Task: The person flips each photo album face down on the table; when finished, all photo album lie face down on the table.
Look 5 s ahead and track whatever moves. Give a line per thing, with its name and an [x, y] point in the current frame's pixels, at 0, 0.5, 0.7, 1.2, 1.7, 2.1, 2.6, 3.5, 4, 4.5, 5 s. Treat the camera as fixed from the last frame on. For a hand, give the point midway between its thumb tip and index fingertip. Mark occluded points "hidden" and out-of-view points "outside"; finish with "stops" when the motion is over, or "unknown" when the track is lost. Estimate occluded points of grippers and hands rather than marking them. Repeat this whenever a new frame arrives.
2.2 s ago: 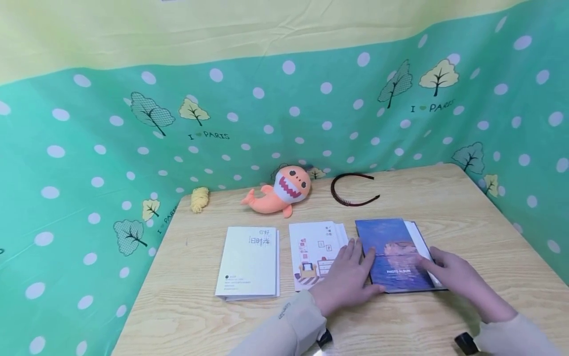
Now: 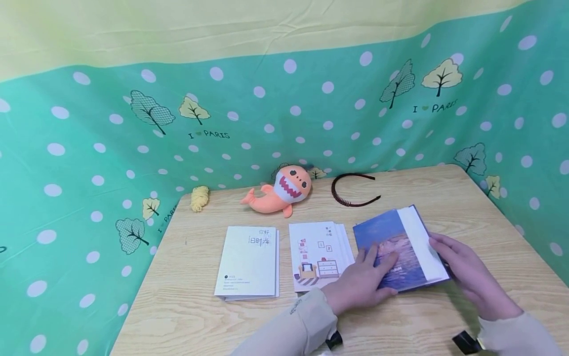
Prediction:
blue photo album with cliff picture: [399, 250] [396, 247] [396, 246] [392, 245] [386, 245] [388, 246] [389, 247] [394, 250] stops
left hand: [399, 274] [407, 265] [408, 260] [400, 245] [394, 240] [386, 239] [373, 240] [376, 262] [376, 269] [363, 266] [337, 273]
right hand: [431, 238] [424, 236] [422, 235] [414, 235] [401, 243] [397, 253] [396, 265] [405, 267] [404, 270] [388, 257] [360, 260]

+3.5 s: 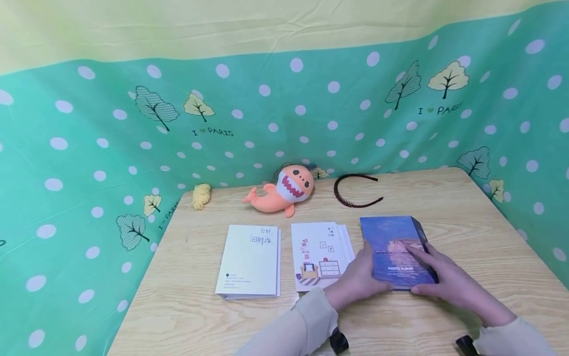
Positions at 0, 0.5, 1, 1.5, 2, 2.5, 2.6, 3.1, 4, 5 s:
left hand: [379, 263] [378, 271] [366, 267] [340, 274] [331, 276] [329, 276] [328, 276] [327, 275] [324, 274] [322, 272]
right hand: [408, 269] [407, 272] [392, 259] [362, 261] [348, 268] [348, 267] [348, 266] [354, 260] [359, 257] [350, 260]

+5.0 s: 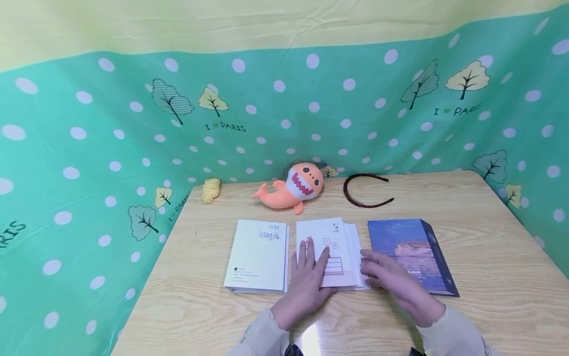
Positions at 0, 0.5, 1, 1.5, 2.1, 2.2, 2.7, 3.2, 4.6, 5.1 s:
right hand: [360, 260] [361, 257] [364, 255] [366, 251] [362, 249] [361, 248] [358, 247] [353, 249] [343, 265] [343, 268]

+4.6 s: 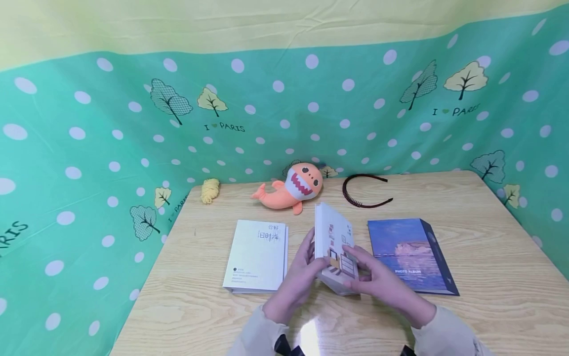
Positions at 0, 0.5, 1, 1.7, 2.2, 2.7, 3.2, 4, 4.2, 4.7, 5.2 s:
left hand: [320, 243] [309, 243] [306, 248] [320, 262] [325, 266] [322, 271] [318, 275] [299, 266] [287, 262] [262, 259] [250, 260]
right hand: [342, 265] [342, 269] [344, 268] [346, 269] [348, 270] [350, 272] [346, 274] [330, 271] [326, 271] [314, 273] [300, 273]

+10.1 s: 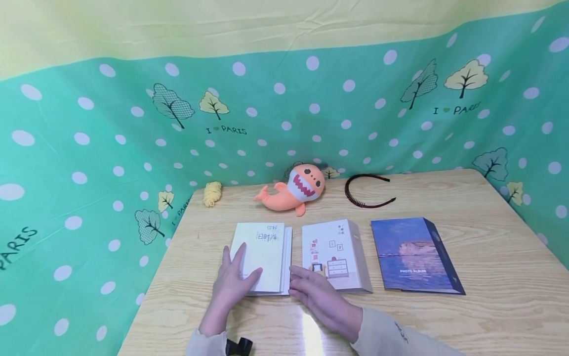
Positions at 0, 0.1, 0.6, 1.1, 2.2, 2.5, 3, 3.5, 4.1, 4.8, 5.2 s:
right hand: [289, 277] [289, 277] [289, 276] [289, 274] [289, 270] [290, 270] [290, 270] [286, 268] [276, 278] [275, 283] [274, 285]

